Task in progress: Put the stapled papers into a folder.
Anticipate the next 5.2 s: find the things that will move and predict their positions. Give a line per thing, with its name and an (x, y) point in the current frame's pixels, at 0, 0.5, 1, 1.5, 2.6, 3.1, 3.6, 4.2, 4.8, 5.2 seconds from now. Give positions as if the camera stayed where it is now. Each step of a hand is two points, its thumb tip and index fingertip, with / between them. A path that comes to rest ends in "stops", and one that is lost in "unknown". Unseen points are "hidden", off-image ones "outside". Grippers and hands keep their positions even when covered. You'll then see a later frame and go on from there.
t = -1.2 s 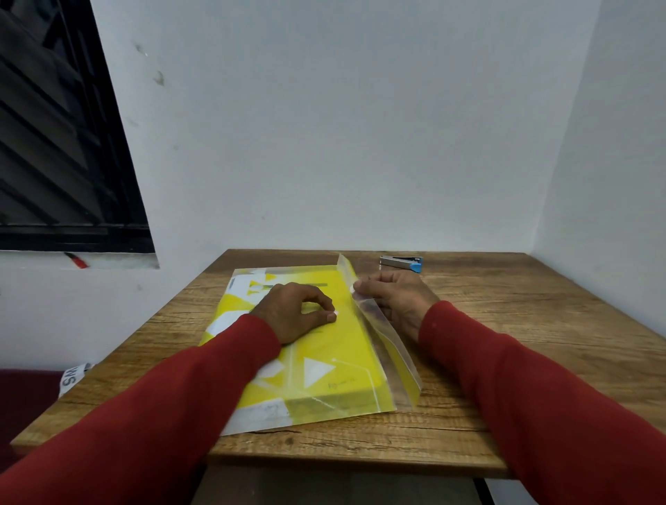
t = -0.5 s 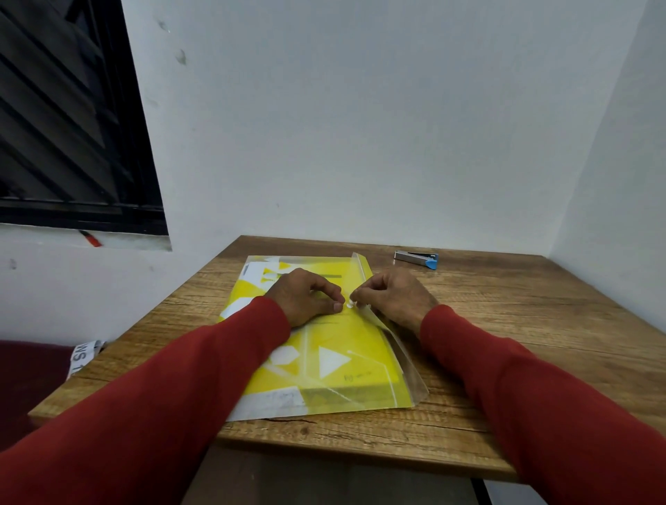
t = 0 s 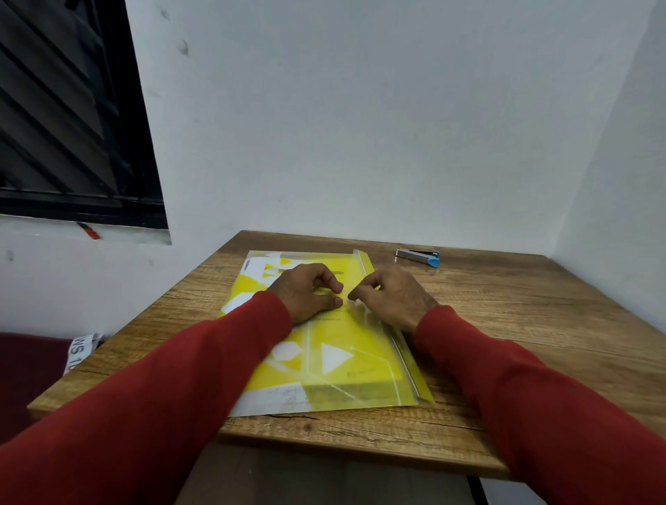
yellow plastic folder: (321, 318) (319, 319) (319, 317) (316, 317) (319, 317) (320, 317) (319, 317) (283, 312) (273, 277) (274, 266)
left hand: (341, 303)/(337, 293) (339, 304)/(336, 292) (338, 305)/(334, 293) (339, 304)/(335, 292) (322, 292)/(338, 287) (319, 292)/(336, 290) (306, 292)/(335, 284) (240, 308)/(250, 261) (282, 309)/(257, 286) (279, 291)/(256, 273)
right hand: (361, 289)/(353, 300) (388, 301)/(345, 297) (386, 300)/(345, 296) (384, 298)/(345, 296) (353, 305)/(347, 297) (358, 304)/(350, 291) (341, 308)/(336, 289) (344, 294)/(332, 290) (304, 262)/(306, 247) (283, 283)/(285, 269)

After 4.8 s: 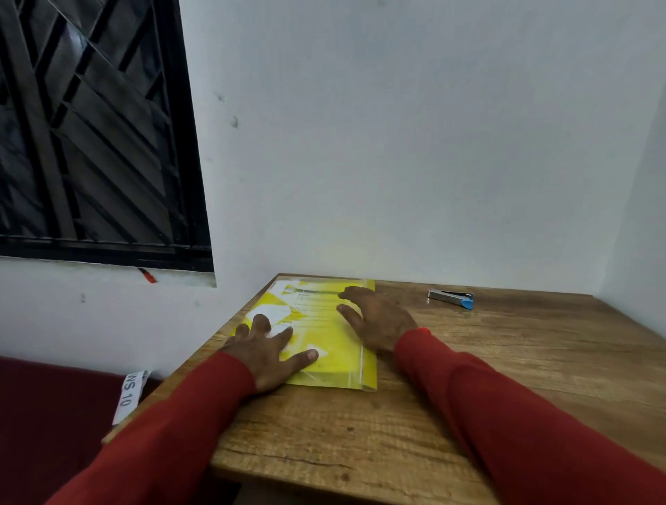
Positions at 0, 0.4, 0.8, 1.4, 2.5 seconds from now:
blue and silver stapler: (452, 299) (452, 299) (452, 299) (452, 299) (397, 283)
left hand: (319, 355)/(294, 330) (315, 336)/(294, 317) (298, 324)/(283, 327) (292, 323)/(279, 322) (324, 334)/(320, 327)
right hand: (338, 307)/(339, 292) (319, 328)/(320, 313) (318, 336)/(318, 322) (313, 334)/(314, 318) (388, 294)/(402, 278)

